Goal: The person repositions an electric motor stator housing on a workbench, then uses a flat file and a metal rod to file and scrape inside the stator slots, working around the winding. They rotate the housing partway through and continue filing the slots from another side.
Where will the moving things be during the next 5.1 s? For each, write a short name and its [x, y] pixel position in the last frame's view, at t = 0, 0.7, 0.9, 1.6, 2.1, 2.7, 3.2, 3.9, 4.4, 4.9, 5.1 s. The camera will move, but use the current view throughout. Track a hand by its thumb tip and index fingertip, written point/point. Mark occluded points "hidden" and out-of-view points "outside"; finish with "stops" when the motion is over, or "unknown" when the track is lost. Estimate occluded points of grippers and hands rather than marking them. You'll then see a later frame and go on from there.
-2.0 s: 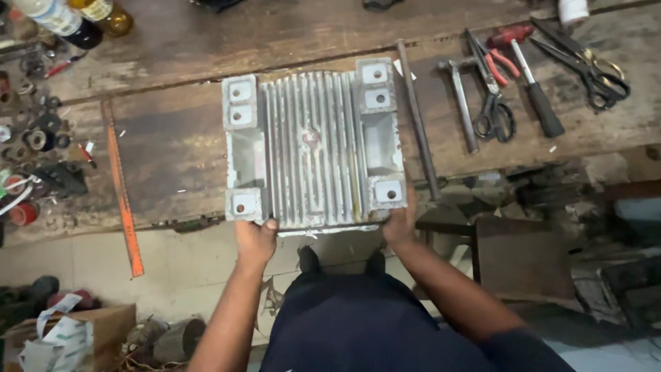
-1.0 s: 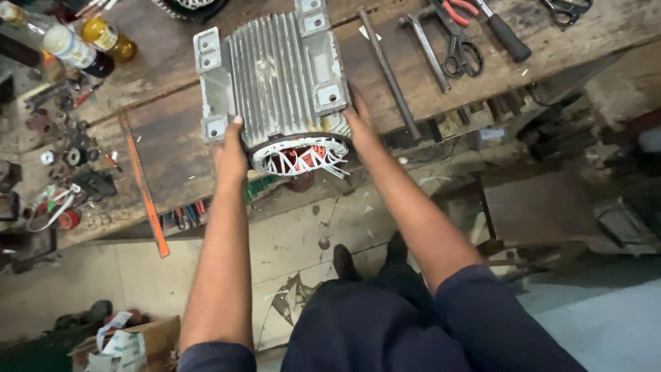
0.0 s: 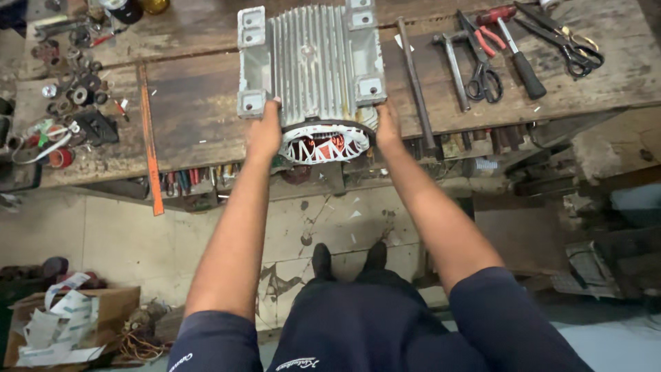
flat orange file blade: [150, 141] [150, 141] [150, 141] [150, 141] [150, 141] [141, 140] [259, 166] [366, 190] [333, 231] [333, 225] [352, 211]
dark metal rod: [416, 84] [416, 84] [416, 84] [416, 84] [416, 84] [454, 66] [443, 185] [448, 175] [431, 217] [398, 239] [383, 218]
left hand: [279, 98]/[276, 103] [269, 171]/[247, 158] [278, 251]/[267, 258] [338, 273]/[334, 267] [208, 206]/[210, 212] [127, 141]/[132, 153] [256, 240]/[264, 235] [338, 235]/[339, 228] [320, 262]/[324, 258] [330, 245]/[341, 248] [350, 216]/[361, 224]
right hand: [374, 85]/[368, 68] [404, 136]/[400, 126] [455, 294]/[422, 271] [508, 357]/[464, 323] [428, 128]/[444, 108] [464, 57]/[459, 66] [426, 214]/[431, 198] [430, 218]/[431, 206] [472, 248]/[471, 228] [428, 267]/[424, 231] [414, 247]/[417, 212]

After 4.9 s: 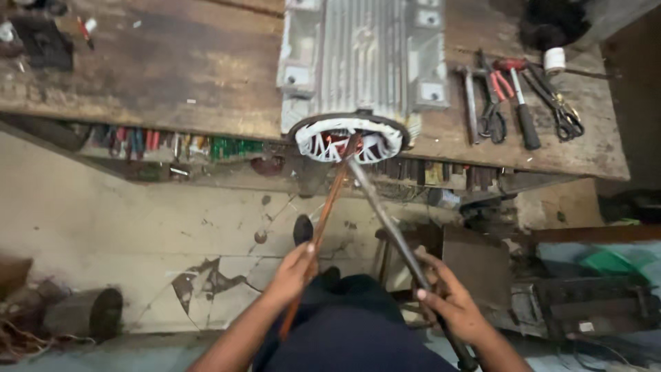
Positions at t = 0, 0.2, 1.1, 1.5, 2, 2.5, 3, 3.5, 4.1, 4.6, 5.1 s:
flat orange file blade: [320, 229] [343, 219] [344, 204] [347, 202] [358, 207] stops
dark metal rod: [408, 258] [381, 237] [371, 215] [362, 206] [368, 217] [361, 210] [355, 207] [352, 202] [352, 204] [353, 204] [345, 210]
left hand: [310, 250]/[319, 255] [339, 223]/[348, 234] [342, 197]/[348, 214] [346, 184]/[353, 202] [354, 197]/[363, 215] [350, 187]/[357, 206] [353, 186]/[359, 204] stops
right hand: [420, 290]/[417, 253] [409, 268]/[417, 233] [389, 207]/[399, 177] [382, 194]/[385, 163] [394, 211]/[402, 182] [393, 208]/[399, 177] [391, 205]/[399, 175] [392, 205]/[398, 177] [390, 207]/[394, 179] stops

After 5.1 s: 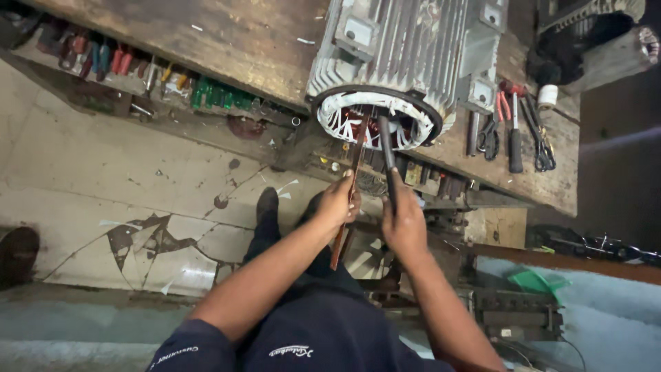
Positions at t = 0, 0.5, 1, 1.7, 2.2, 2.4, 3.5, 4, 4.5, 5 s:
flat orange file blade: [349, 188] [356, 187] [366, 183] [345, 187] [348, 181] [348, 180] [352, 193] [351, 192] [359, 186] [364, 190]
dark metal rod: [393, 196] [403, 191] [404, 183] [390, 182] [395, 174] [391, 166] [411, 202] stops
left hand: [350, 172]/[351, 191] [356, 169]/[358, 189] [364, 165]/[371, 184] [349, 158]/[353, 182] [353, 146]/[355, 166] [353, 147]/[356, 166] [354, 175]/[356, 192] [356, 161]/[358, 180] [359, 163]/[361, 184] [363, 164]/[367, 185]
right hand: [389, 198]/[398, 168] [394, 189]/[404, 163] [400, 185]/[409, 155] [387, 185]/[393, 152] [390, 164]/[401, 130] [386, 166]/[397, 134] [405, 212]/[416, 185] [407, 221]/[418, 193] [409, 220]/[419, 191] [407, 213]/[420, 185]

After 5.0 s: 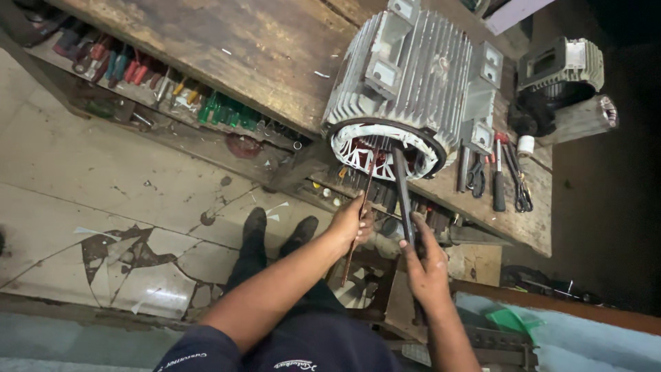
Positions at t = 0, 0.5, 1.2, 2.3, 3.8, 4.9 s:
dark metal rod: [409, 234] [408, 234] [407, 233] [406, 231] [406, 225] [400, 222]
right hand: [404, 241]/[417, 216] [402, 243]/[414, 216] [403, 244]/[414, 219] [401, 243]/[413, 218] [399, 237]/[411, 211] [395, 235]/[403, 210]

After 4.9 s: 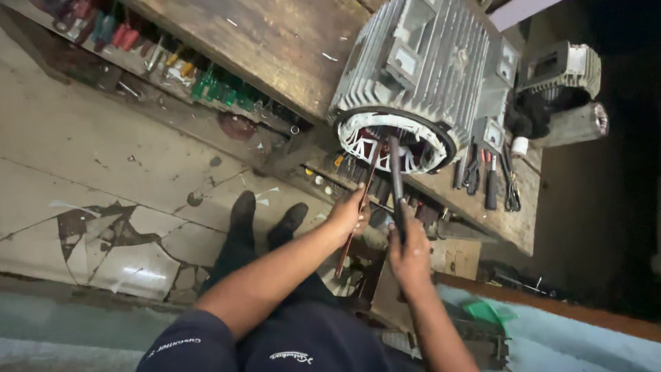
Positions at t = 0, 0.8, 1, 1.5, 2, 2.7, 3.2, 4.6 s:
flat orange file blade: [359, 207] [363, 212] [361, 210] [366, 210] [363, 211] [369, 200] [371, 195] [369, 200]
dark metal rod: [400, 215] [405, 220] [406, 222] [405, 216] [412, 215] [408, 207] [411, 199] [422, 223]
left hand: [361, 185]/[361, 205] [365, 190]/[368, 210] [362, 190]/[366, 211] [367, 186]/[370, 206] [364, 190]/[368, 209] [371, 176]/[373, 196] [374, 168]/[375, 190] [370, 181]/[374, 198]
right hand: [393, 228]/[404, 203] [399, 228]/[414, 203] [401, 228]/[416, 203] [398, 223]/[412, 198] [405, 218]/[420, 196] [397, 205]/[408, 183] [406, 190]/[417, 164] [417, 224]/[429, 198]

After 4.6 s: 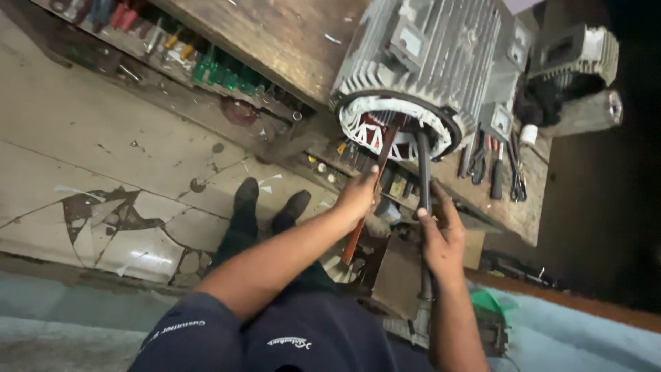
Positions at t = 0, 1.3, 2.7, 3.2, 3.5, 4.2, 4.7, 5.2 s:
dark metal rod: [426, 212] [416, 215] [409, 203] [414, 202] [409, 203] [424, 188] [421, 184] [420, 202]
left hand: [374, 168]/[377, 186] [372, 163]/[374, 184] [374, 165]/[376, 185] [374, 163]/[375, 185] [375, 164]/[375, 186] [382, 146]/[386, 168] [383, 145]/[385, 167] [372, 171]/[375, 191]
right hand: [420, 213]/[433, 187] [409, 223]/[423, 196] [404, 210]/[417, 184] [406, 201]/[420, 179] [405, 205]/[416, 180] [415, 183]/[423, 156] [413, 178]/[419, 151] [412, 203]/[424, 179]

